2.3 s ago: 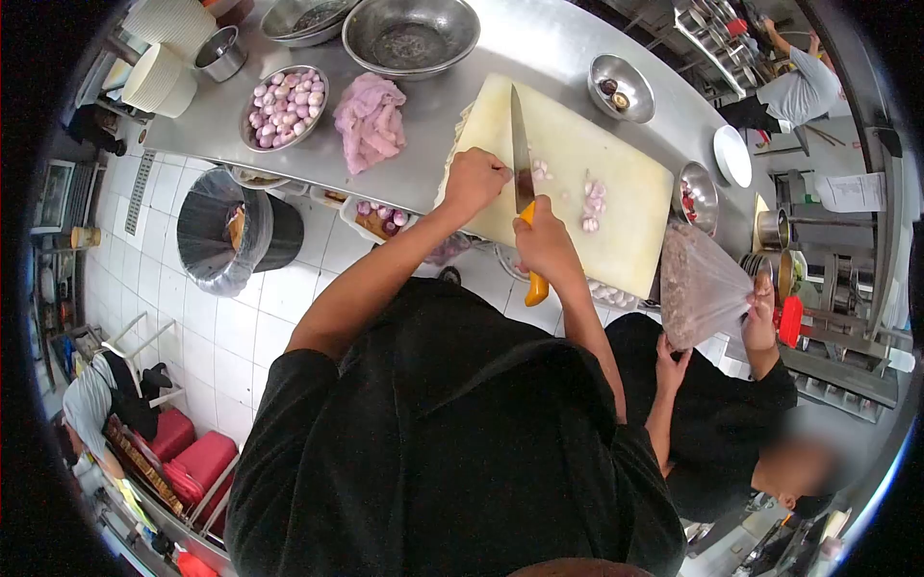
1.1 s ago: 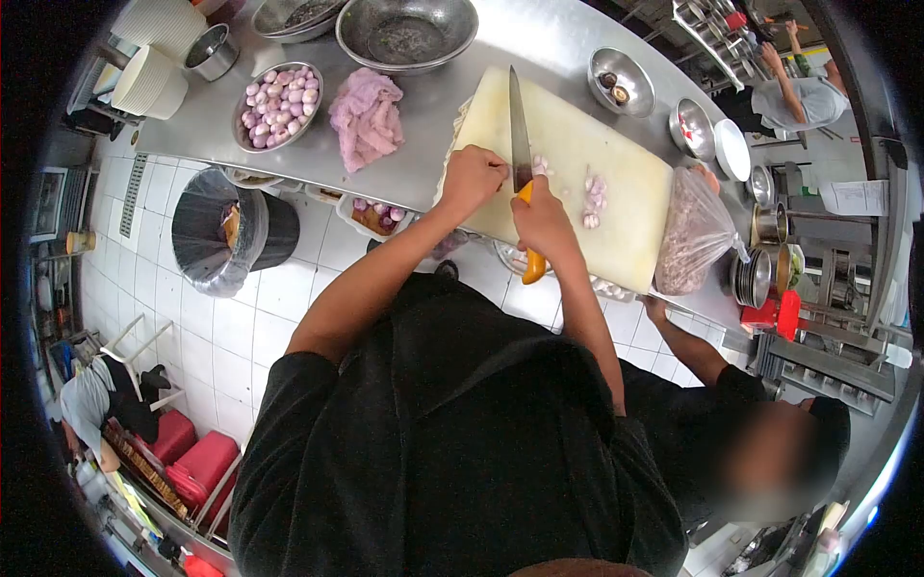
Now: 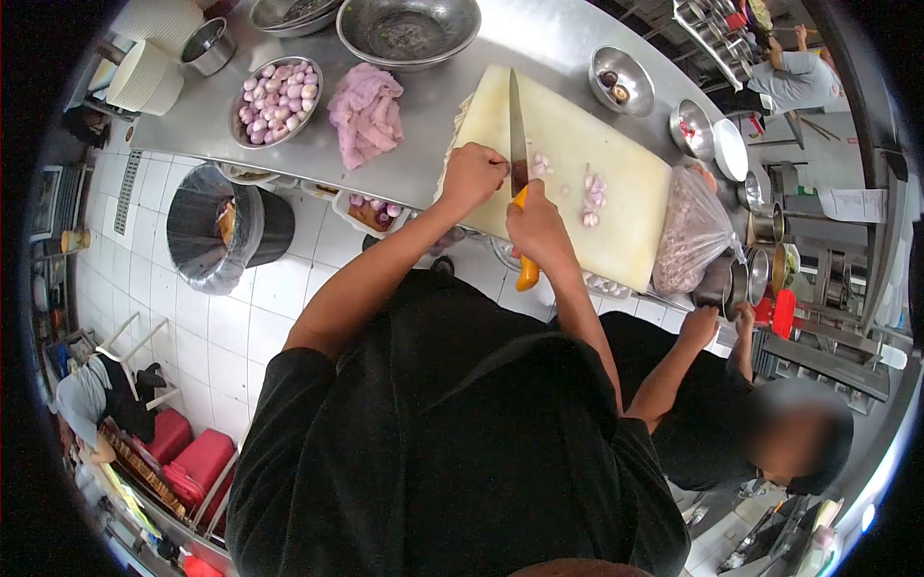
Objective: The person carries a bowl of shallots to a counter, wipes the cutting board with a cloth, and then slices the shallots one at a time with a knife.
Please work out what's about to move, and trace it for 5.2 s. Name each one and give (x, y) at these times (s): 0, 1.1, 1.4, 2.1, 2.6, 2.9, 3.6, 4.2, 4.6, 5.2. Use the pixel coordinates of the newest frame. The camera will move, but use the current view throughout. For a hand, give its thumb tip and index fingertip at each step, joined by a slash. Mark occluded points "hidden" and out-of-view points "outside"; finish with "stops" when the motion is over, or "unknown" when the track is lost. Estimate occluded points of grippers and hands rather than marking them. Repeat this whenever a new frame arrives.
knife with orange handle: (520, 177) (518, 175) (511, 165) (519, 174) (548, 173) (527, 167) stops
left hand: (505, 166)/(504, 169) (504, 165)/(505, 168) (504, 167)/(503, 169) (442, 164)/(439, 157) (283, 111)/(279, 90) (294, 101)/(292, 81) (502, 172)/(505, 162) stops
right hand: (516, 207)/(524, 201) (512, 204)/(523, 199) (507, 197)/(519, 190) (512, 206)/(521, 194) (538, 204)/(548, 194) (519, 202)/(534, 187) (522, 203)/(538, 185) (524, 207)/(540, 197) (522, 200)/(536, 195) (521, 200)/(532, 197)

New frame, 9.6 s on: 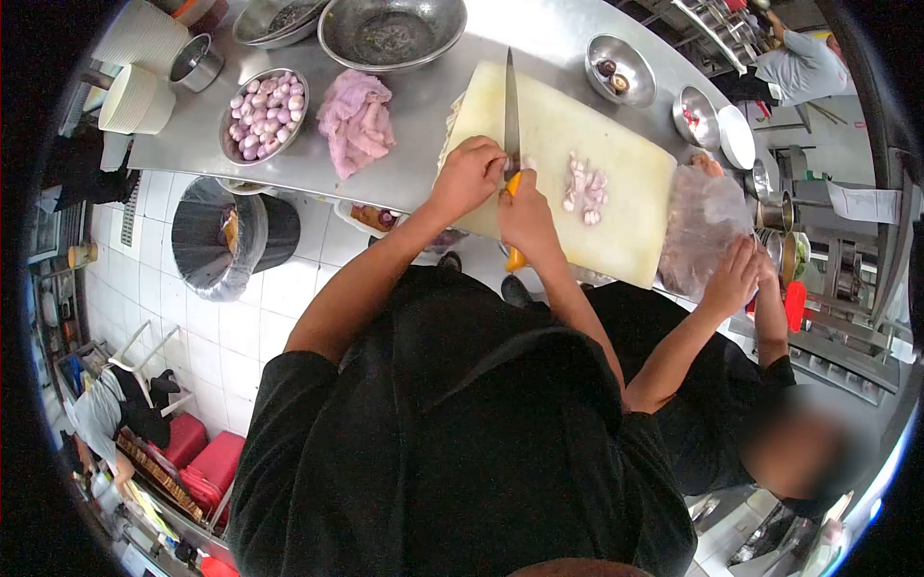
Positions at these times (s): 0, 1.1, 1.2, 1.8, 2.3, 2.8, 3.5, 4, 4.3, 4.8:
knife with orange handle: (513, 159) (537, 170) (532, 172) (523, 187) (527, 195) (524, 184) (523, 183) (524, 175) (522, 182) (515, 165)
right hand: (507, 194)/(521, 185) (532, 205)/(546, 193) (527, 206)/(541, 195) (518, 217)/(532, 208) (522, 225)/(535, 217) (520, 216)/(532, 208) (520, 214)/(531, 207) (521, 204)/(532, 194) (519, 214)/(530, 205) (512, 202)/(525, 191)

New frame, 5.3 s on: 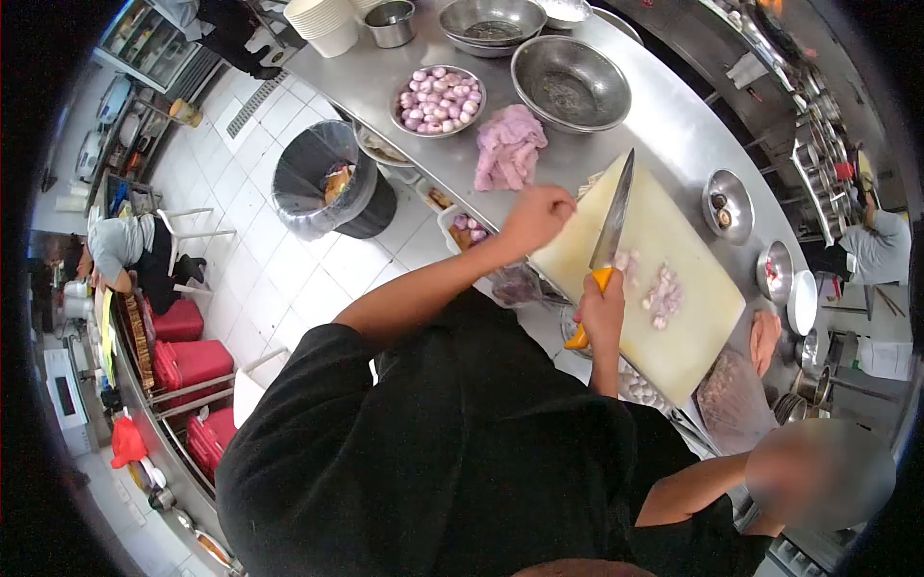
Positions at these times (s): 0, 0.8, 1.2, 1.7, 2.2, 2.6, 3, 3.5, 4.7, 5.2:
knife with orange handle: (605, 251) (621, 254) (621, 254) (618, 254) (620, 247) (621, 247) (620, 242) (625, 254) (618, 250) (618, 251)
peeled shallot: hidden hidden (589, 217) (607, 242) stops
left hand: (565, 210)/(572, 206) (469, 112)/(474, 100) (596, 226)/(605, 213) (608, 244)/(610, 237) (606, 242)/(608, 234) (606, 241)/(607, 237) (604, 247)/(610, 237) (607, 252)/(616, 243) (601, 241)/(605, 237) (602, 242)/(604, 238)
right hand: (592, 278)/(599, 278) (603, 275)/(619, 273) (603, 274)/(620, 272) (603, 273)/(618, 277) (603, 267)/(617, 271) (605, 265)/(616, 271) (601, 264)/(613, 268) (610, 277)/(625, 275) (602, 273)/(617, 272) (602, 274)/(615, 276)

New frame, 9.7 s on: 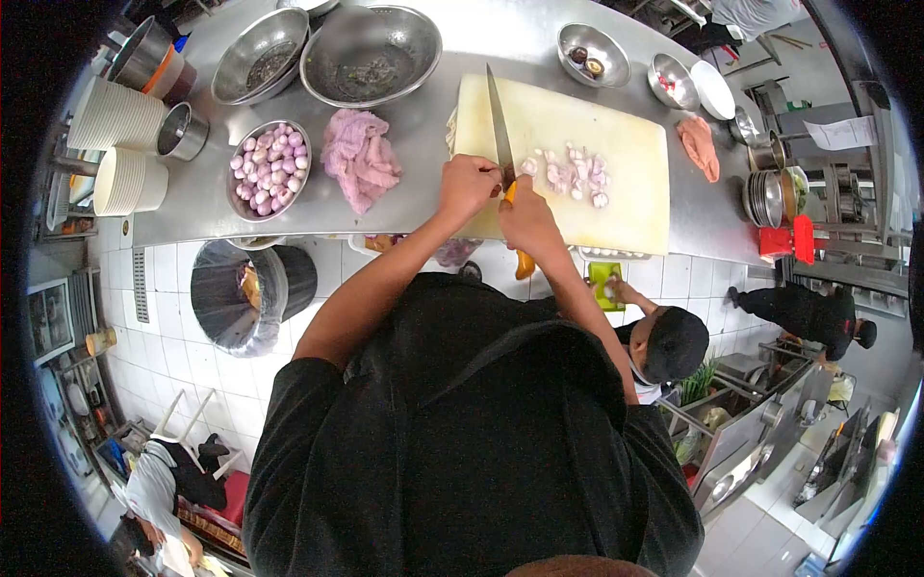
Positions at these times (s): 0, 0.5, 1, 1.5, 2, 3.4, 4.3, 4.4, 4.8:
knife with orange handle: (507, 170) (520, 160) (554, 166) (529, 169) (528, 172) (525, 177) (519, 163) stops
peeled shallot: hidden hidden hidden hidden (290, 132) (505, 169) (504, 170) (502, 171) (498, 165)
left hand: (496, 172)/(498, 174) (486, 179)/(489, 162) (276, 174)/(265, 154) (292, 155)/(298, 131) (297, 142)/(292, 120) (502, 173)/(502, 167) (505, 178)/(505, 167) (500, 177)/(502, 165) (496, 174)/(505, 157)
right hand: (508, 203)/(516, 193) (518, 194)/(526, 184) (552, 196)/(555, 188) (530, 200)/(537, 185) (526, 204)/(538, 185) (528, 205)/(541, 193) (518, 197)/(532, 186) stops

